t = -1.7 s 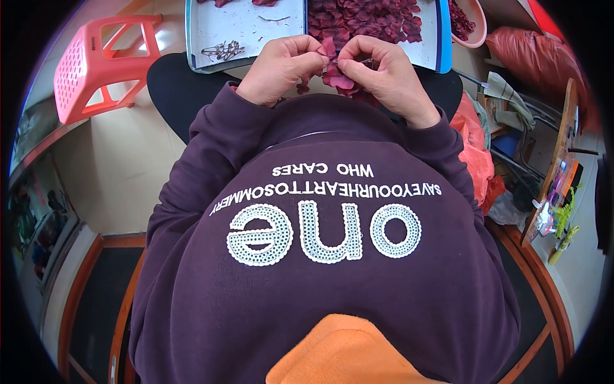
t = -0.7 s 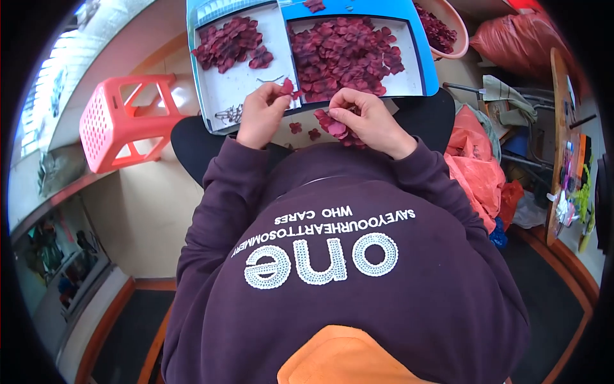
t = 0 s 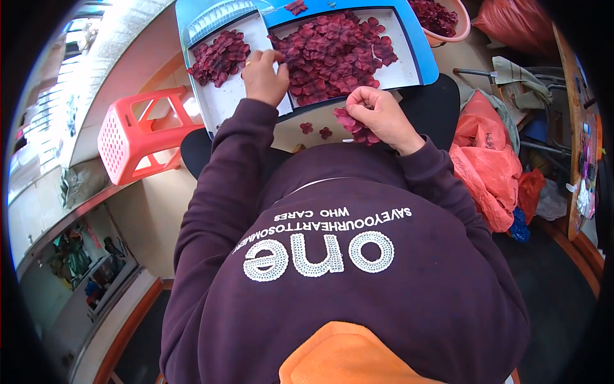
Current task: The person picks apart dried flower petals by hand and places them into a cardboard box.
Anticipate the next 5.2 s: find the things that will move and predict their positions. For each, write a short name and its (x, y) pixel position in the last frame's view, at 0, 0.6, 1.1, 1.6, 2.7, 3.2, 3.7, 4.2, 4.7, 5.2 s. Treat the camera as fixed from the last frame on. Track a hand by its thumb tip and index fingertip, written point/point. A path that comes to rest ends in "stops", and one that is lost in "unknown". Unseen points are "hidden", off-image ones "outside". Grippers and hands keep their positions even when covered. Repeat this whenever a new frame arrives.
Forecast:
burgundy flower cluster: (357, 126) (337, 123) (333, 123) (339, 118) (331, 104) (330, 102) (326, 104) (337, 111) (332, 96) (334, 93)
burgundy four-petal flower piece: hidden hidden hidden (295, 38) (319, 76) (321, 75) (326, 76) (335, 73) (332, 71) hidden
left hand: (285, 66)/(282, 61) (283, 58)/(286, 65) (295, 55)/(294, 66) (298, 41)/(299, 40) (314, 80)/(318, 78) (317, 81)/(321, 80) (324, 91)/(323, 85) (326, 94)/(327, 84) (314, 107)/(306, 76) (319, 113)/(312, 87)
right hand: (351, 111)/(350, 111) (330, 108)/(332, 109) (327, 109)/(329, 111) (337, 102)/(338, 105) (334, 88)/(335, 87) (335, 87)/(336, 83) (333, 86)/(333, 83) (334, 84)/(329, 74) (340, 79)/(331, 71) (350, 82)/(326, 74)

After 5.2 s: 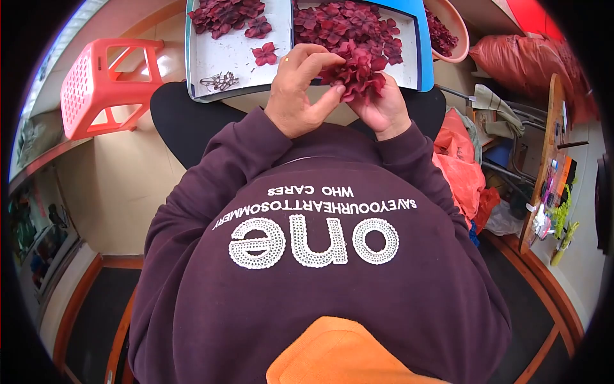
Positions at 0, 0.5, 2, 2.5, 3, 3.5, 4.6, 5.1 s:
burgundy flower cluster: (355, 74) (313, 56) hidden hidden hidden hidden hidden hidden
dark branched flower stem: hidden hidden (214, 90) (210, 61) (267, 67) (320, 89) (351, 85) (352, 74)
left hand: (337, 88)/(343, 61) (298, 61)/(306, 54) (206, 88)/(205, 85) (212, 56)/(224, 51) (265, 66)/(283, 61) (302, 65)/(308, 71) (329, 36)/(322, 26) (309, 38)/(307, 36)
right hand: (369, 68)/(350, 53) (356, 63)/(328, 70) (368, 41)/(369, 29) (269, 70)/(266, 67) (280, 67)/(280, 63) (317, 88)/(315, 88) (345, 84)/(342, 87) (341, 75)/(338, 75)

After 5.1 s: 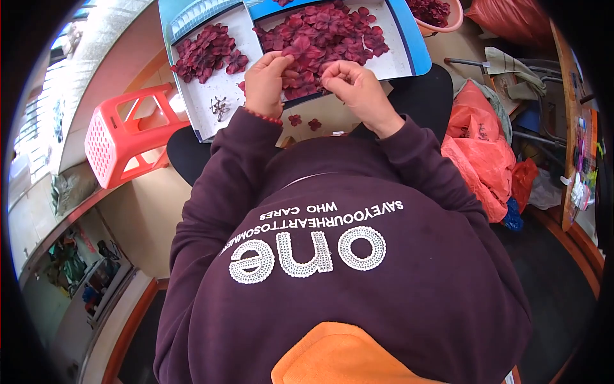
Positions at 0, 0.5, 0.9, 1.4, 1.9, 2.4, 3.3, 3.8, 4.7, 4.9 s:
dark branched flower stem: (338, 81) (339, 79) (339, 81) (337, 92) (340, 98) (341, 98) (338, 109) (338, 103) (344, 103) (344, 104)
burgundy four-petal flower piece: (300, 52) (313, 71) (315, 74) (320, 75) (319, 76) (325, 79) (330, 80) (325, 75) (333, 77) (333, 78)
left hand: (289, 58)/(288, 56) (304, 79)/(307, 75) (309, 80)/(315, 77) (315, 88)/(319, 81) (319, 93)/(318, 85) (322, 98)/(320, 91) (322, 101)/(325, 92) (322, 105)/(327, 88) (324, 106)/(334, 90) (323, 107)/(332, 91)

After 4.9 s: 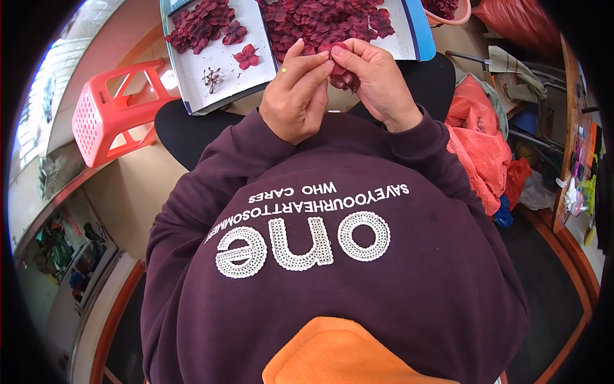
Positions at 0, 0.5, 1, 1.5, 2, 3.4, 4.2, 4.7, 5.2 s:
dark branched flower stem: (347, 81) (339, 79) (333, 89) (332, 89) (319, 80) (302, 97) (340, 84) (340, 83) (344, 52)
burgundy four-petal flower piece: (338, 53) (332, 50) (331, 56) (325, 58) (320, 62) (298, 81) (331, 91) (329, 91) (319, 59)
burgundy four-petal flower piece: hidden hidden hidden hidden hidden hidden hidden (298, 39) (312, 30)
left hand: (324, 82)/(336, 66) (317, 76)/(321, 60) (318, 70)/(323, 67) (310, 69)/(311, 66) (313, 79)/(314, 75) (300, 78)/(312, 77) (303, 45)/(299, 43) (294, 38)/(289, 38) (295, 37)/(297, 33)
right hand: (338, 51)/(334, 60) (332, 52)/(325, 58) (333, 58)/(324, 61) (326, 65)/(323, 71) (324, 67)/(324, 68) (319, 83)/(313, 80) (338, 84)/(338, 86) (337, 86)/(337, 87) (330, 58)/(329, 60)

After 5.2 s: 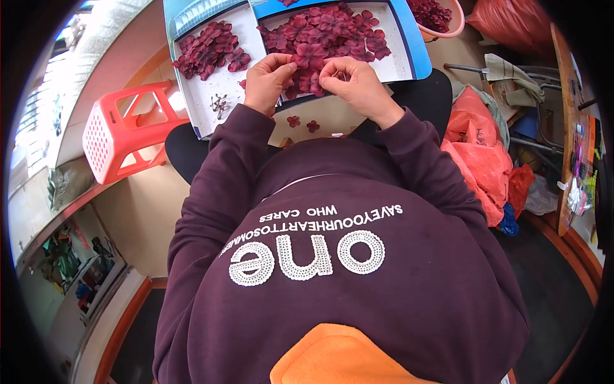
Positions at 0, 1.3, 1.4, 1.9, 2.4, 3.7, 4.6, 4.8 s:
dark branched flower stem: (339, 78) (342, 79) (342, 80) (344, 85) (343, 88) (336, 102) stops
burgundy four-petal flower piece: (316, 86) (326, 92) (325, 92) (321, 95) hidden hidden (333, 104) (334, 106)
burgundy four-petal flower piece: (308, 57) (319, 69) (318, 70) (323, 70) (322, 71) (330, 75) stops
left hand: (292, 65)/(295, 61) (316, 74)/(318, 71) (315, 75)/(317, 72) (317, 77)/(321, 77) (319, 80)/(322, 78) (325, 94)/(326, 82) (326, 94)/(333, 85) (326, 96)/(329, 86)

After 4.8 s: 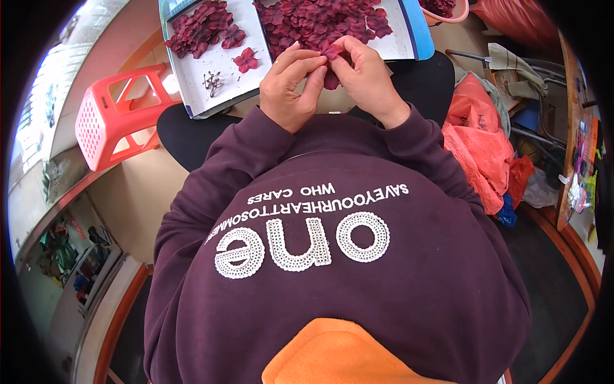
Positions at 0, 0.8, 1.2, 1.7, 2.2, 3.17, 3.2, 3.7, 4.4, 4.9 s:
dark branched flower stem: (336, 77) (334, 78) (335, 79) (335, 78) (328, 76) (325, 79) (326, 81) (316, 79) (318, 56) (319, 60)
burgundy four-petal flower piece: (331, 53) (329, 52) (330, 56) (331, 57) (320, 54) (304, 55) (306, 55) (299, 64) (311, 49) (311, 53)
left hand: (323, 71)/(327, 61) (323, 70)/(326, 60) (324, 75)/(327, 65) (325, 74)/(330, 66) (324, 60)/(325, 56) (308, 57)/(312, 58) (305, 57)/(309, 58) (298, 66)/(301, 67) (303, 55)/(303, 60) (307, 54)/(302, 58)
right hand: (334, 59)/(328, 55) (329, 61)/(322, 59) (334, 65)/(330, 66) (333, 65)/(329, 54) (333, 60)/(333, 51) (324, 60)/(326, 50) (322, 60)/(324, 51) (316, 54)/(317, 46) (321, 35)/(323, 29) (320, 37)/(322, 32)

